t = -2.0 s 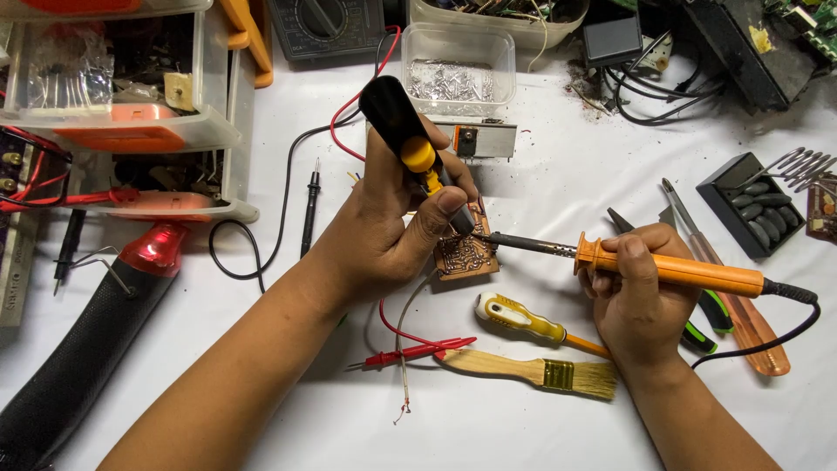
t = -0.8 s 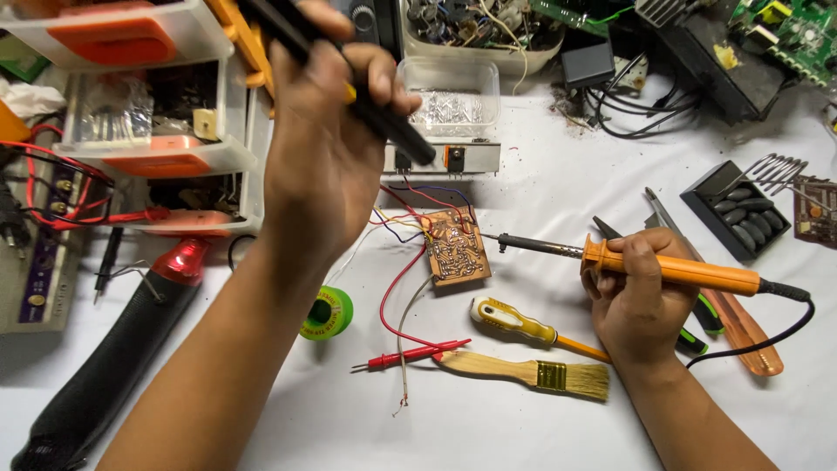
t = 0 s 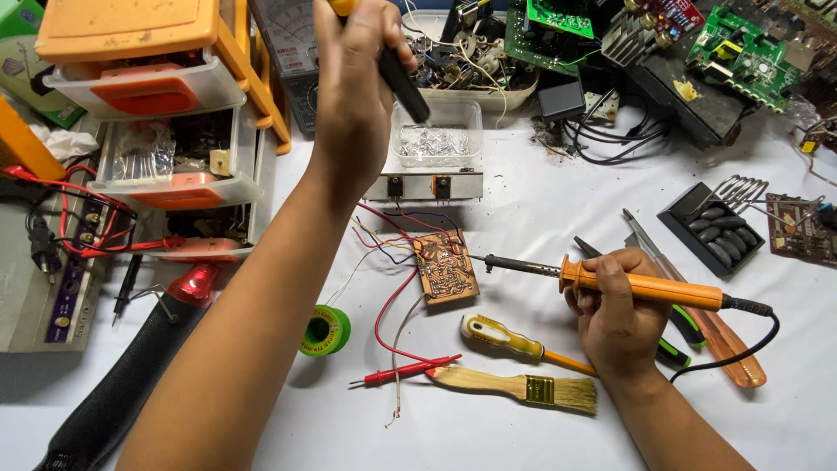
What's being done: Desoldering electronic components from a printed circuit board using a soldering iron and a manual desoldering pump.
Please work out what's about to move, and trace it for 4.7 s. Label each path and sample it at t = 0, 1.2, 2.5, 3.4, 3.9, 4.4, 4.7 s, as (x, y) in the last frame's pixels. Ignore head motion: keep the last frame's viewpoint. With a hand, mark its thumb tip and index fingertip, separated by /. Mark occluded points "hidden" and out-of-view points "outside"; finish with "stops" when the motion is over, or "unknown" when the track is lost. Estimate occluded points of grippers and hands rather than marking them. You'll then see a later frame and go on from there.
black and yellow desoldering pump: (379, 52) (400, 201) (402, 201) (408, 205) (385, 196) (360, 63) (412, 16)
left hand: (371, 11)/(375, 7) (423, 223)/(422, 197) (433, 222)/(422, 173) (438, 228)/(425, 185) (413, 214)/(407, 184) (242, 17)/(355, 44) outside/(419, 8)

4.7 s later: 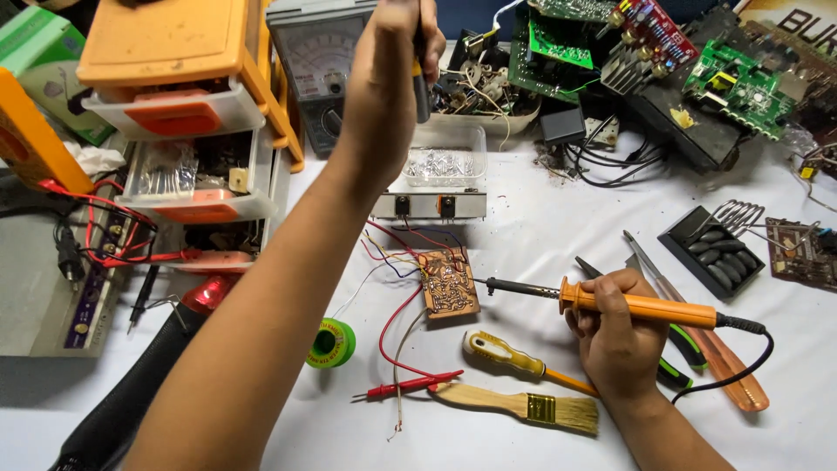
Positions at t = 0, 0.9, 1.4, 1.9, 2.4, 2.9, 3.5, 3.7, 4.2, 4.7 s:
black and yellow desoldering pump: (418, 55) (371, 200) (389, 219) (397, 223) (398, 223) (403, 226) (381, 218) (363, 195) (381, 94) (376, 73)
orange-handled soldering iron: (596, 301) (586, 306) (576, 305) (578, 303) (578, 303) (578, 303) (591, 300) stops
left hand: (389, 5)/(426, 46) (392, 221)/(393, 186) (412, 240)/(412, 210) (420, 245)/(420, 211) (423, 244)/(420, 210) (428, 247)/(423, 222) (408, 237)/(406, 212) (380, 207)/(370, 170) (320, 43)/(392, 102) (394, 71)/(390, 51)
right hand: (605, 279)/(591, 294) (592, 284)/(581, 303) (581, 282)/(573, 298) (580, 284)/(573, 297) (580, 282)/(573, 298) (582, 282)/(573, 296) (599, 279)/(589, 296) stops

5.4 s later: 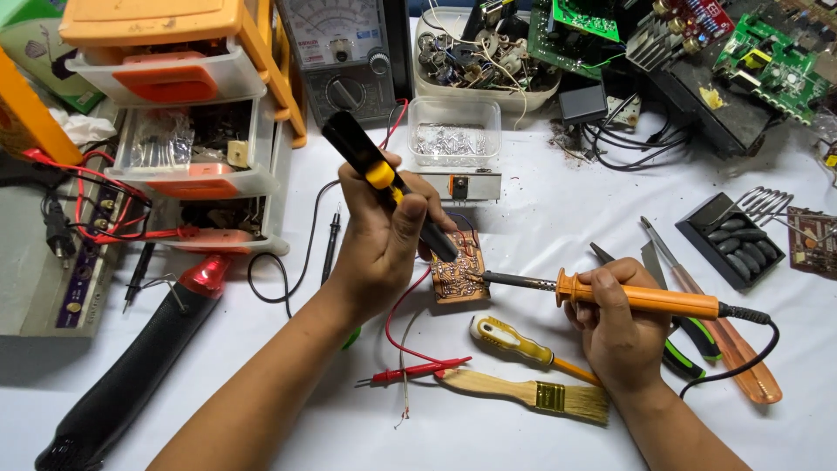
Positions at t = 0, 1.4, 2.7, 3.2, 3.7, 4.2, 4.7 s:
black and yellow desoldering pump: (390, 187) (314, 177) (304, 179) (301, 180) (307, 178) (367, 191) (407, 199)
orange-handled soldering iron: (594, 293) (516, 206) (538, 132) (507, 79) (658, 209) (639, 284) (605, 294)
left hand: (415, 200)/(402, 173) (269, 167)/(294, 148) (262, 170)/(287, 148) (267, 171)/(286, 148) (307, 183)/(297, 135) (385, 211)/(378, 158) (432, 222)/(430, 172)
right hand: (601, 270)/(589, 289) (461, 250)/(497, 207) (483, 165)/(517, 133) (473, 102)/(483, 73) (654, 220)/(676, 196) (663, 266)/(646, 279) (613, 278)/(601, 288)

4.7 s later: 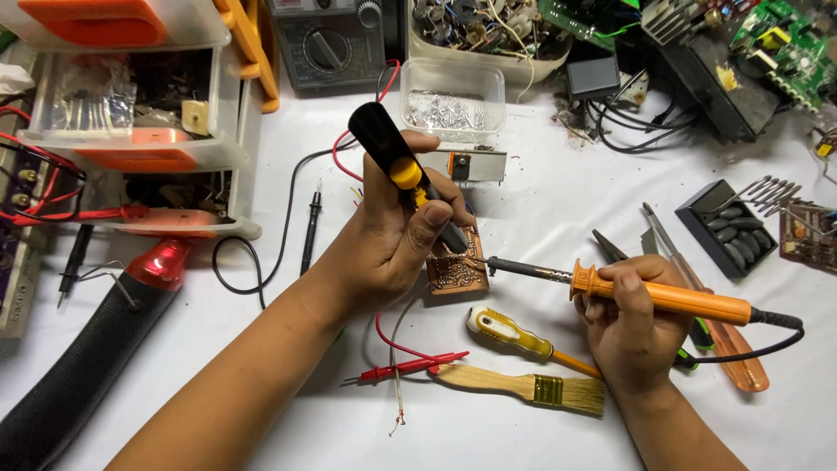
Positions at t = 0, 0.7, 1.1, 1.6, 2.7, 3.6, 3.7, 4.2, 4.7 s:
black and yellow desoldering pump: (411, 182) (411, 175) (410, 173) (410, 173) (393, 165) (401, 12) (414, 9) (389, 7) (373, 135)
left hand: (441, 211)/(437, 151) (443, 197)/(433, 159) (443, 195)/(433, 159) (442, 195)/(431, 159) (425, 192)/(421, 158) outside outside/(423, 2) (424, 4)/outside (401, 146)/(378, 117)

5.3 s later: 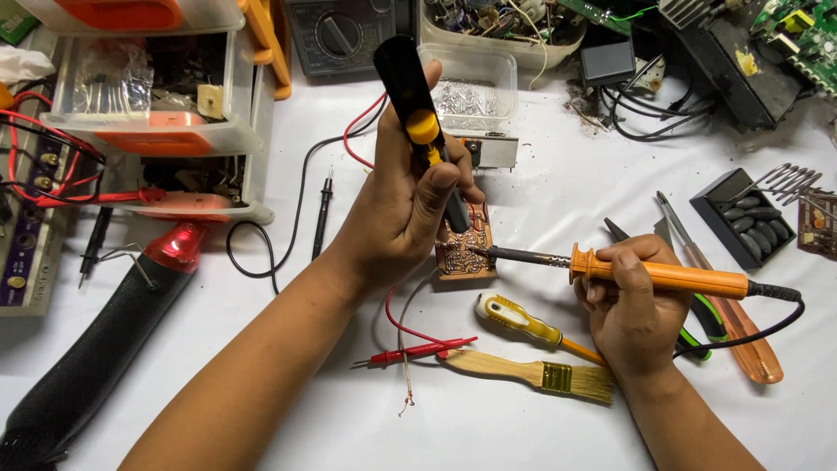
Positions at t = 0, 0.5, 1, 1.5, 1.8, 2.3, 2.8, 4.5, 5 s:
black and yellow desoldering pump: (425, 139) (424, 138) (429, 140) (439, 147) (439, 149) (441, 150) (446, 152) hidden outside
orange-handled soldering iron: (609, 270) (610, 269) (611, 269) (609, 270) (611, 269) (610, 269) (610, 269) (629, 268) (626, 270)
left hand: (452, 168)/(429, 69) (450, 166)/(430, 71) (456, 170)/(445, 87) (468, 179)/(461, 120) (466, 179)/(462, 126) (469, 180)/(464, 126) (474, 182)/(468, 134) unknown
right hand: (623, 250)/(607, 261) (621, 252)/(607, 261) (621, 253)/(606, 264) (621, 252)/(605, 263) (623, 252)/(606, 263) (623, 251)/(606, 263) (622, 251)/(605, 263) (644, 248)/(627, 260) (641, 250)/(624, 262)

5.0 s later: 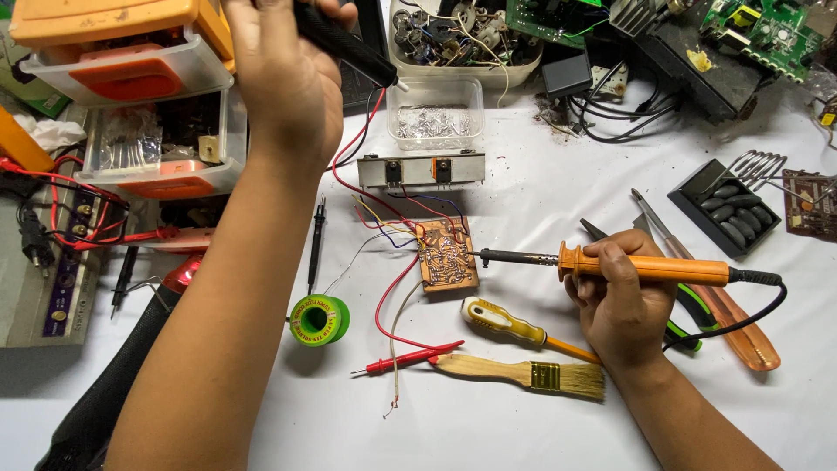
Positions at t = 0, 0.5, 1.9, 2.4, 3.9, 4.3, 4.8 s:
black and yellow desoldering pump: (327, 34) (377, 33) (391, 32) (357, 37) (331, 88) (371, 175) (364, 175)
left hand: outside outside outside outside/(347, 7) (308, 40)/(312, 21) (391, 190)/(389, 150) (395, 194)/(389, 154)

